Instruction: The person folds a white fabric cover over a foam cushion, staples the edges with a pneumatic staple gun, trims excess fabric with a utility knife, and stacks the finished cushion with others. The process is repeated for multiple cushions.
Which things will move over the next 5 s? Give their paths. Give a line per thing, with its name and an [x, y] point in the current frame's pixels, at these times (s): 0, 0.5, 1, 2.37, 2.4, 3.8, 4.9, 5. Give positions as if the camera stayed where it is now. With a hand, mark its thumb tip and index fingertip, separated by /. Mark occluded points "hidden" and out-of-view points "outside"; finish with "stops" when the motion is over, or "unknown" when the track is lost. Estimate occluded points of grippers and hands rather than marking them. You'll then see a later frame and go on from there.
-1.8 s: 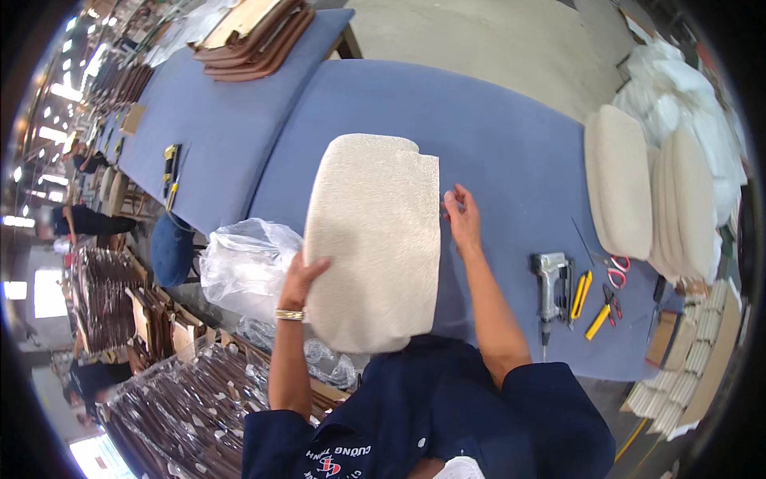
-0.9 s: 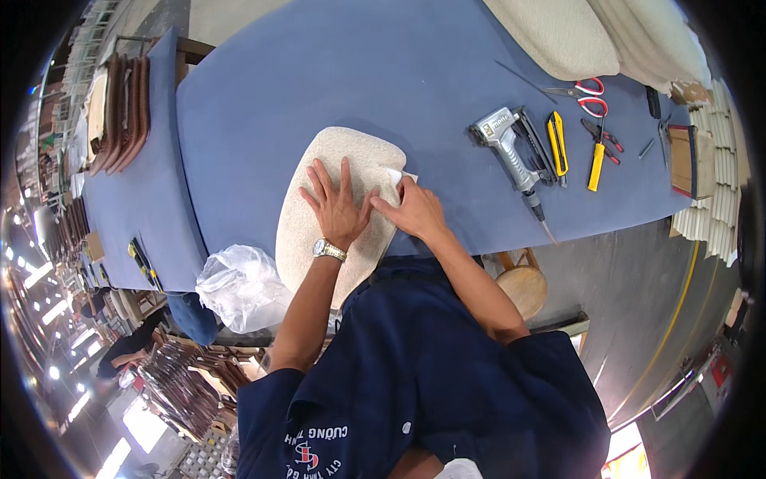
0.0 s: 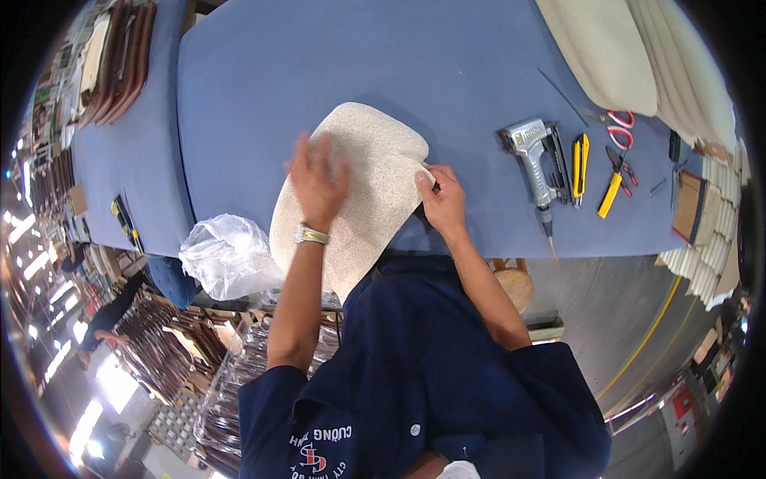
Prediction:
cream fabric-covered cushion: [349, 198] [384, 212] [388, 207] [386, 211] [385, 210] [399, 210] [405, 217] [420, 234]
left hand: [347, 160]/[325, 133] [362, 164]/[358, 148] [406, 213]/[423, 191] [424, 208]/[447, 183] [423, 210]/[446, 187] [430, 192]/[437, 185] [417, 216]/[433, 195] [425, 237]/[441, 213]
right hand: [419, 174]/[421, 173] [446, 245]/[441, 236] [432, 221]/[435, 223] [437, 219]/[433, 224] [436, 219]/[432, 224] [429, 220]/[435, 223] [429, 228]/[425, 233] [433, 252]/[429, 258]

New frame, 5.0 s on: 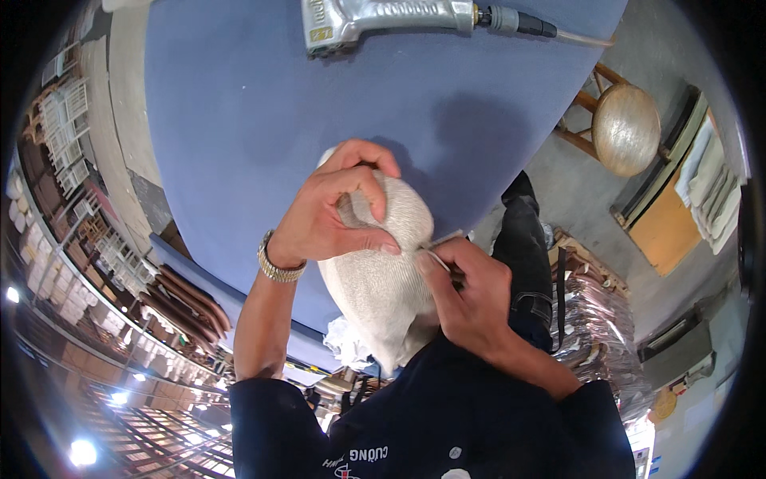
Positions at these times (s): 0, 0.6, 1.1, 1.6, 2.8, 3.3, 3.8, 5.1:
cream fabric-covered cushion: [378, 263] [343, 297] [298, 303] [287, 292] [310, 276] [314, 257] [327, 293] [335, 279]
silver pneumatic staple gun: [383, 17] [383, 17] [383, 17] [383, 17] [383, 17] [383, 17] [383, 17] [393, 249]
left hand: [393, 254]/[374, 216] [301, 205]/[315, 148] [297, 231]/[270, 163] [286, 236]/[258, 176] [330, 238]/[283, 189] [352, 236]/[291, 193] [318, 222]/[272, 181] [345, 220]/[284, 176]
right hand: [419, 259]/[427, 264] [349, 242]/[355, 250] [308, 220]/[315, 237] [301, 243]/[310, 245] [347, 232]/[344, 245] [380, 222]/[363, 219] [361, 159]/[367, 141] [422, 278]/[394, 232]

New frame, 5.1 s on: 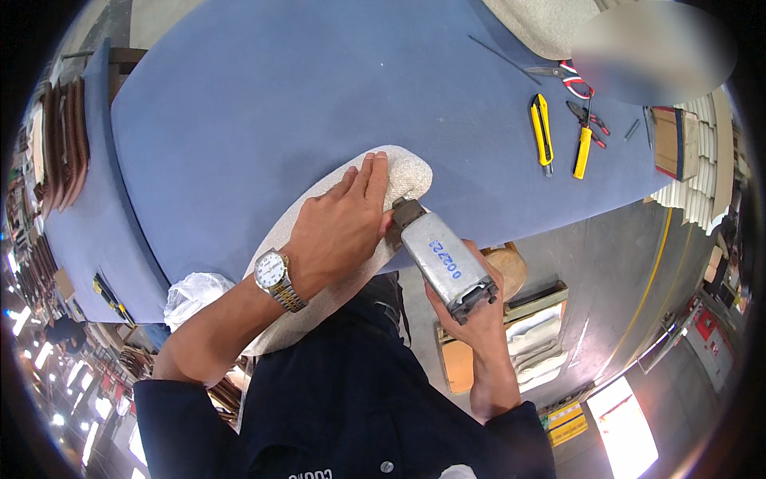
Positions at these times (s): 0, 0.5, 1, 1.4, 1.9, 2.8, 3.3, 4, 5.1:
cream fabric-covered cushion: [335, 245] [333, 235] [332, 222] [328, 244] [329, 246] [331, 242] [331, 263] [331, 223] [278, 173]
silver pneumatic staple gun: [443, 257] [442, 261] [449, 258] [440, 257] [436, 268] [443, 266] [489, 183] [480, 196] [480, 196]
left hand: [380, 215]/[378, 155] [376, 222]/[380, 150] [384, 208]/[382, 149] [378, 219]/[372, 156] [373, 217]/[375, 161] [382, 222]/[384, 165] [418, 229]/[386, 165] [273, 280]/[279, 258] [268, 244]/[294, 226]
right hand: [428, 281]/[439, 249] [424, 283]/[434, 246] [433, 273]/[439, 244] [420, 280]/[433, 245] [420, 290]/[432, 261] [424, 286]/[434, 257] [468, 204]/[476, 181] [429, 177]/[442, 155] [247, 259]/[276, 274]

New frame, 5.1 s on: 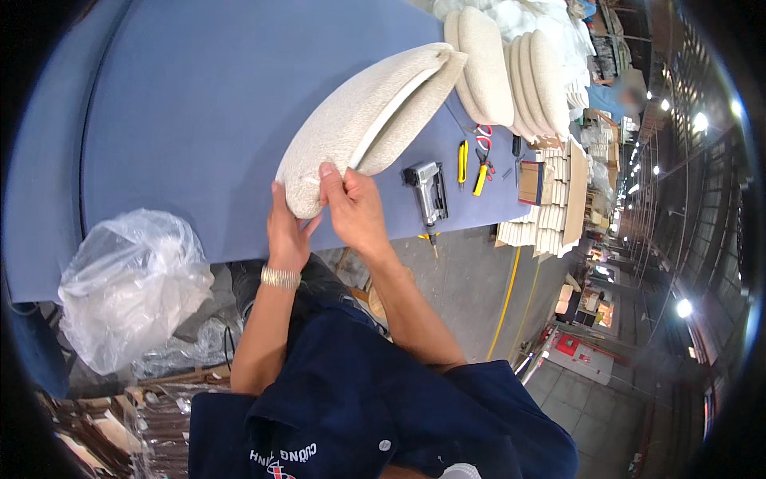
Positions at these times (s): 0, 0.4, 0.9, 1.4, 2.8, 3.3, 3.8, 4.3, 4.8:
cream fabric-covered cushion: [369, 117] [347, 121] [348, 120] [347, 113] [352, 90] [346, 86] [346, 91] [351, 103] [374, 124]
silver pneumatic staple gun: [429, 192] [429, 192] [429, 192] [429, 192] [429, 192] [429, 192] [429, 192] [419, 181] [384, 222]
left hand: [276, 188]/[291, 184] [327, 210]/[307, 178] [330, 205]/[318, 174] [331, 208]/[310, 159] [272, 165]/[263, 145] [251, 152]/[249, 136] [263, 157]/[251, 133] [283, 170]/[263, 143] [322, 198]/[299, 157]
right hand: [326, 166]/[327, 197] [338, 156]/[334, 187] [336, 164]/[336, 180] [329, 163]/[334, 183] [277, 175]/[269, 170] [263, 164]/[257, 177] [384, 181]/[401, 170] [400, 189]/[408, 182] [366, 246]/[369, 227]

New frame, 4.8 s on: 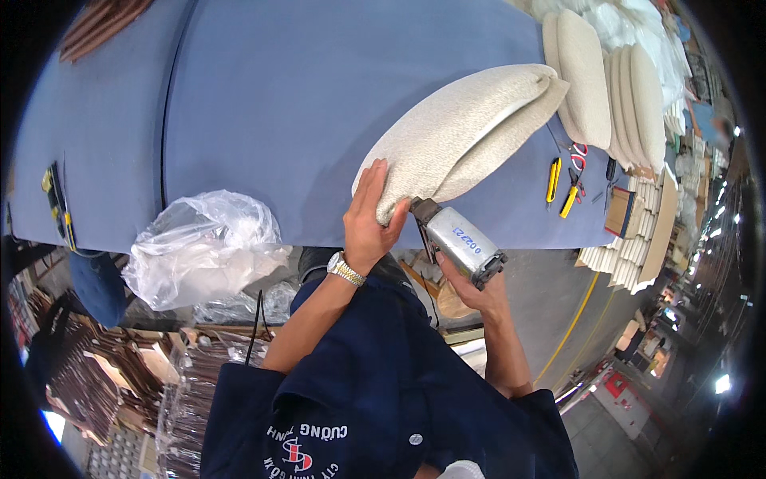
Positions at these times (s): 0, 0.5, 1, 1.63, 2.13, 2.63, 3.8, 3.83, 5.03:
cream fabric-covered cushion: [461, 134] [458, 134] [466, 138] [465, 134] [462, 112] [467, 123] [457, 141] [453, 141] [436, 186]
silver pneumatic staple gun: [457, 242] [451, 236] [445, 238] [434, 232] [493, 216] [471, 188] [491, 210] stops
left hand: [403, 202]/[382, 161] [404, 215]/[393, 164] [402, 226]/[406, 171] [399, 208]/[399, 158] [406, 185]/[387, 142] [412, 196]/[392, 151] [401, 232]/[409, 182] [400, 238]/[408, 187] [494, 135]/[487, 120]
right hand: [438, 260]/[444, 241] [440, 260]/[443, 234] [437, 263]/[440, 237] [427, 252]/[433, 225] [476, 225]/[490, 211] [463, 201]/[482, 185] [516, 97]/[507, 112] [515, 100]/[504, 113] [504, 141]/[484, 143]

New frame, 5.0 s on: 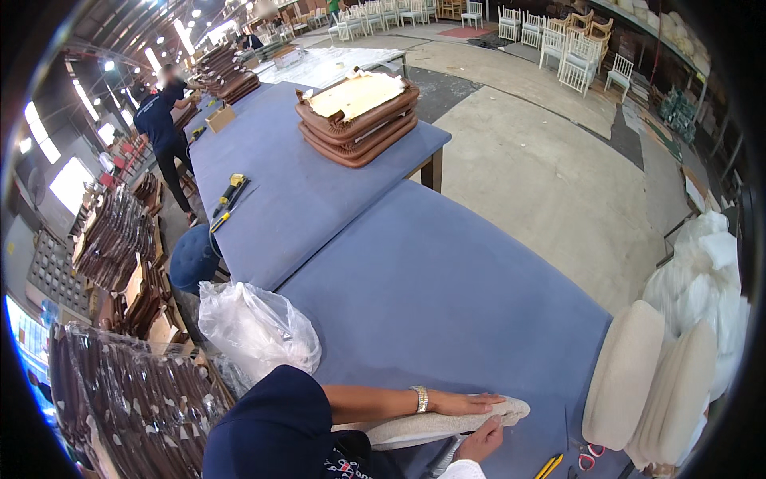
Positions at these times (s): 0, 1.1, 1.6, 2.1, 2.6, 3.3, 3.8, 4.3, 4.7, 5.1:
cream fabric-covered cushion: [425, 423] [432, 422] [445, 435] [451, 425] [452, 426] [452, 426] [433, 437] [442, 432] stops
silver pneumatic staple gun: [445, 457] [460, 460] outside [487, 472] outside outside [480, 473] [472, 473] [466, 475] [462, 478]
left hand: [490, 409]/[502, 399] [468, 434]/[486, 406] [465, 437]/[489, 409] [461, 440]/[488, 411] [462, 443]/[490, 414] [455, 442]/[490, 413] [465, 406]/[473, 396] [446, 442]/[475, 411] stops
right hand: [499, 418]/[486, 415] [435, 445]/[457, 439] outside/[494, 478] [479, 472]/[493, 462] [469, 476]/[482, 469] [465, 474]/[478, 468] [461, 476]/[481, 463] [459, 472]/[471, 466] [457, 473]/[470, 466] [453, 475]/[466, 469]

